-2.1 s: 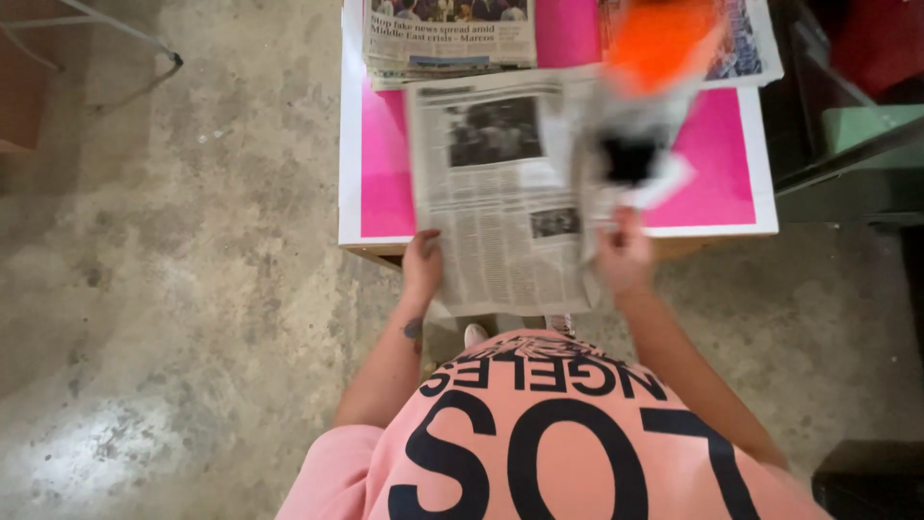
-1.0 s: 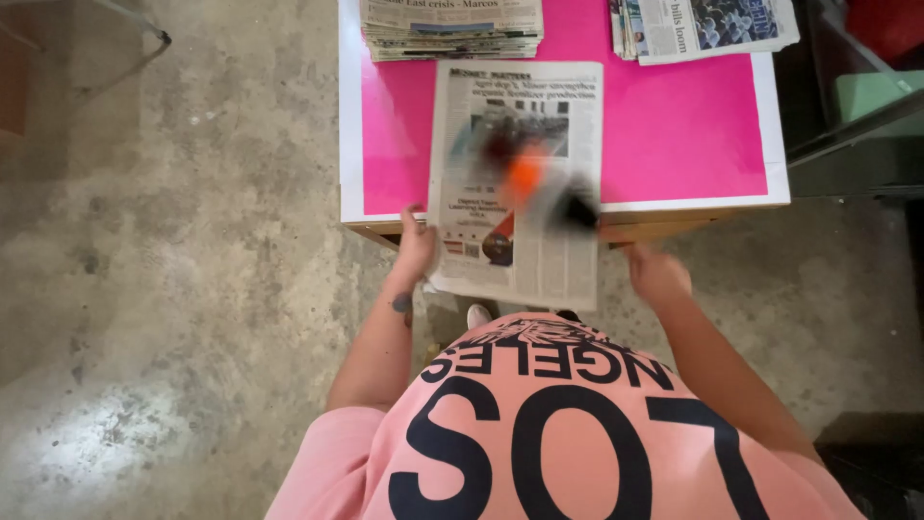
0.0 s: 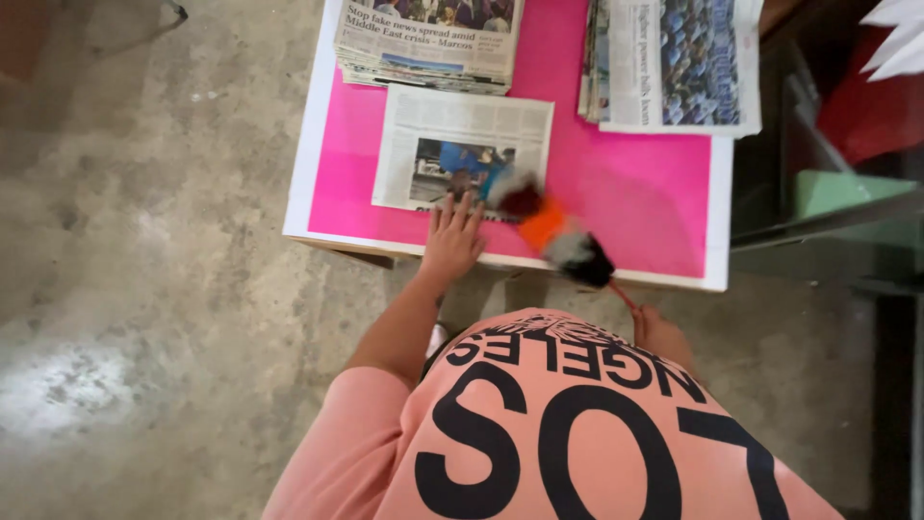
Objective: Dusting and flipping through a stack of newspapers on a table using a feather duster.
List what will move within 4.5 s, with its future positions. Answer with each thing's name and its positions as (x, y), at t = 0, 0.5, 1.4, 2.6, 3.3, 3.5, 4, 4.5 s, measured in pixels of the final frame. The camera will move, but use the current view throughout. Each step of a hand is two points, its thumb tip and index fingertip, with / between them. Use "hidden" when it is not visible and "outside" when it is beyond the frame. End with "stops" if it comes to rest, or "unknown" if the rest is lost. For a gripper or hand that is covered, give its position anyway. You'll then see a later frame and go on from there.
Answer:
multicolored feather duster: (549, 231) (620, 137) (606, 175) (666, 119) (669, 53) (733, 78) (745, 111) (583, 160)
Gold Star Daily newspaper: (462, 152) (485, 196) (458, 50) (422, 44) stops
Sunday Bulletin newspaper: (679, 64) (679, 64) (679, 64) (679, 64) (702, 42) (698, 75) (616, 157) (510, 237)
left hand: (484, 241)/(482, 205) (449, 211)/(450, 193) (474, 101)/(474, 71) (610, 129)/(613, 123) (603, 148)/(601, 147) (596, 183)/(593, 176) (447, 170)/(455, 168) (432, 259)/(424, 255)
right hand: (630, 309)/(639, 319) (658, 266)/(659, 271) (603, 289)/(604, 305) (664, 236)/(664, 249) (700, 159)/(689, 174) (738, 197)/(731, 207) (720, 251)/(714, 268) (589, 305)/(591, 258)

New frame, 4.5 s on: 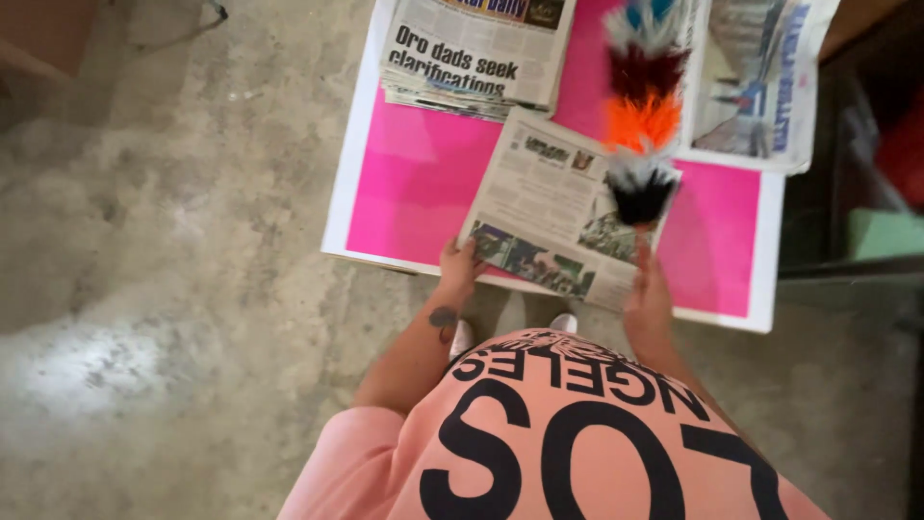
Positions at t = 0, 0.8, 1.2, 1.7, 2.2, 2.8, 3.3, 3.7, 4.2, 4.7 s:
multicolored feather duster: (641, 130) (696, 221) (703, 204) (679, 204) (678, 203) (674, 181) (718, 193) (720, 161) (679, 146) (663, 152)
Sunday Bulletin newspaper: (566, 207) (561, 173) (554, 170) (554, 183) (527, 168) (579, 140) (593, 150) (618, 87) (509, 170) (477, 191)
left hand: (469, 238)/(460, 234) (459, 205)/(460, 200) (451, 198)/(440, 186) (626, 258)/(620, 205) (562, 209)/(565, 192) (569, 182)/(547, 180) (590, 194)/(598, 186) (558, 131)/(540, 111) (417, 237)/(393, 232) (373, 208)/(370, 212)
right hand: (639, 282)/(645, 233) (669, 351)/(681, 321) (671, 327)/(685, 295) (671, 326)/(676, 303) (678, 331)/(683, 305) (667, 313)/(672, 289) (673, 317)/(686, 293) (679, 271)/(668, 248) (647, 269)/(636, 275) (599, 266)/(636, 268)

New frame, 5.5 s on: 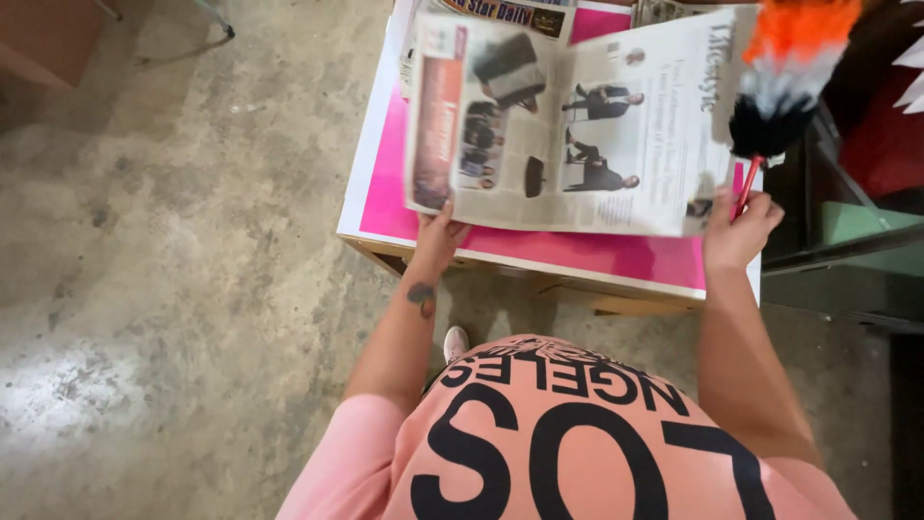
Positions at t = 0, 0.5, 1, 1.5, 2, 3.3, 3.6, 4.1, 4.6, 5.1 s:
multicolored feather duster: (791, 51) (541, 171) (520, 195) (639, 195) (606, 218) (733, 208) (736, 196) (814, 183) (872, 224) (516, 159)
Sunday Bulletin newspaper: (563, 127) (572, 156) (572, 156) (593, 169) (630, 125) (626, 148) (627, 152) (625, 172) (576, 158) (581, 153)
left hand: (448, 205)/(439, 193) (435, 217)/(429, 215) (429, 214)/(415, 211) (450, 169)/(429, 169) (532, 114)/(521, 101) (595, 286)/(598, 278) (645, 287)/(641, 253) (523, 162)/(511, 151) (423, 220)/(421, 220) (411, 214)/(415, 220)
right hand: (725, 190)/(744, 196) (598, 280)/(587, 255) (597, 280)/(587, 255) (649, 314)/(648, 300) (636, 328)/(632, 298) (652, 293)/(672, 291) (655, 271)/(661, 284) (697, 256)/(708, 271) (754, 302)/(767, 299) (583, 259)/(575, 242)

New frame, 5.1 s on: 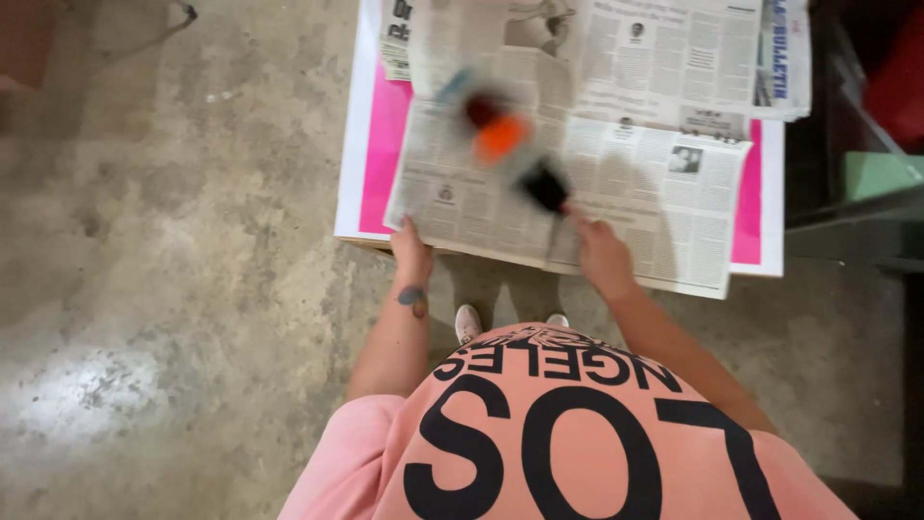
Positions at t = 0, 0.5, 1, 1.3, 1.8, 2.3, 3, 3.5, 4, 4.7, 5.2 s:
multicolored feather duster: (505, 144) (635, 94) (572, 38) (665, 73) (723, 164) (809, 232) (808, 146) (809, 107) (759, 117) (553, 104) (529, 57)
Sunday Bulletin newspaper: (575, 130) (578, 117) (572, 113) (577, 115) (574, 116) (582, 110) (583, 101) (567, 110) (563, 122) (577, 118) (566, 135)
left hand: (402, 212)/(407, 217) (397, 207)/(394, 209) (396, 208)/(391, 210) (396, 211)/(391, 211) (400, 214)/(383, 209) (413, 194)/(391, 183) (684, 261)/(694, 212) (513, 139)/(495, 128) (375, 192)/(399, 194) (413, 213)/(409, 209) (401, 226)/(383, 205)
right hand: (585, 245)/(576, 227) (618, 216)/(626, 173) (630, 138)/(619, 99) (679, 184)/(687, 147) (679, 283)/(687, 248) (740, 330)/(763, 308) (706, 229)/(720, 237) (710, 215)/(723, 220) (685, 245)/(687, 238) (581, 232)/(579, 204) (590, 155)/(582, 117)

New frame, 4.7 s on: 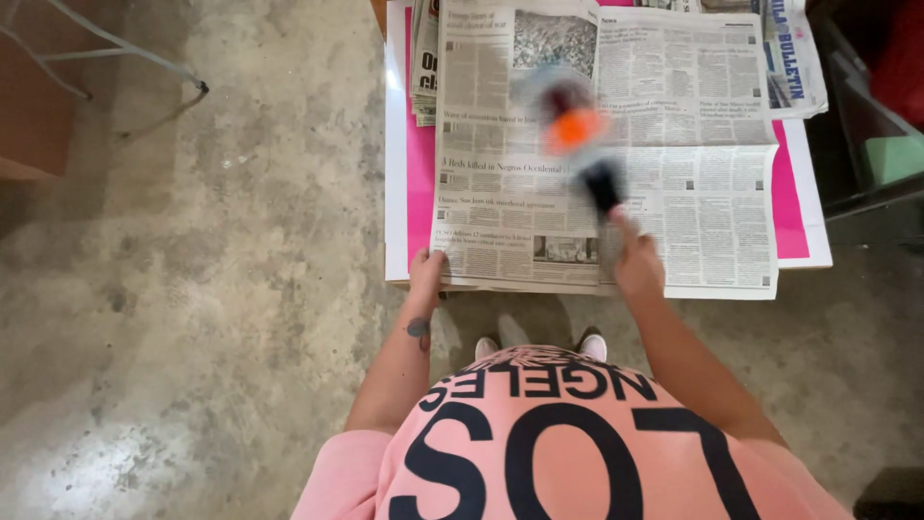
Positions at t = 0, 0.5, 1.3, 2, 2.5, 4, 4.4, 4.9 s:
multicolored feather duster: (577, 137) (545, 94) (745, 205) (875, 224) (892, 213) (501, 254) (618, 173) (612, 134)
Sunday Bulletin newspaper: (599, 147) (591, 165) (600, 155) (597, 149) (604, 142) (609, 172) (608, 175) (619, 176)
left hand: (444, 255)/(438, 250) (434, 270)/(414, 250) (604, 300)/(615, 253) (653, 279)/(665, 257) (738, 274)/(741, 235) (473, 239)/(455, 229) (436, 261)/(421, 259) (453, 270)/(436, 244)
right hand: (619, 259)/(613, 232) (616, 182)/(604, 146) (726, 334)/(731, 294) (765, 277)/(775, 287) (771, 248)/(775, 263) (602, 277)/(597, 262) (661, 255)/(664, 243) (640, 229)/(643, 208)

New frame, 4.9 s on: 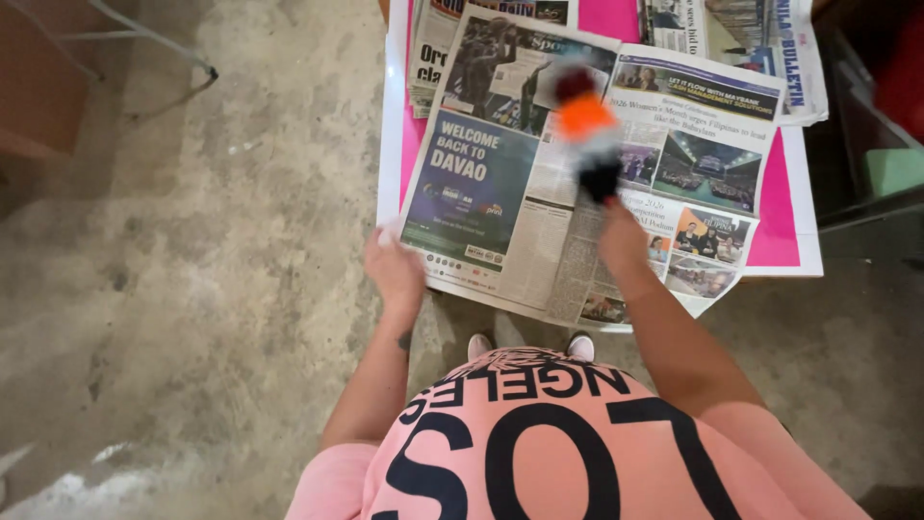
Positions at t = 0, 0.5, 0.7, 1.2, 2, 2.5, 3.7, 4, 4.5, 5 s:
multicolored feather duster: (585, 127) (681, 103) (719, 145) (613, 228) (738, 241) (770, 228) (766, 204) (743, 164) (717, 119) (730, 113)
Sunday Bulletin newspaper: (585, 170) (594, 171) (587, 175) (591, 151) (562, 106) (561, 105) (566, 150) (567, 144) stops
left hand: (414, 258)/(397, 231) (550, 322)/(576, 300) (557, 316)/(577, 285) (576, 268)/(588, 235) (603, 212)/(608, 191) (637, 253)/(647, 242) (630, 239)/(622, 220) (635, 236)/(631, 217) (636, 236)/(630, 226) (634, 218)/(633, 216)
right hand: (609, 226)/(614, 204) (682, 202)/(687, 181) (684, 247)/(696, 238) (681, 310)/(677, 281) (721, 341)/(734, 323) (764, 330)/(774, 317) (757, 306)/(770, 283) (730, 276)/(745, 250) (647, 211)/(706, 192) (655, 211)/(701, 198)

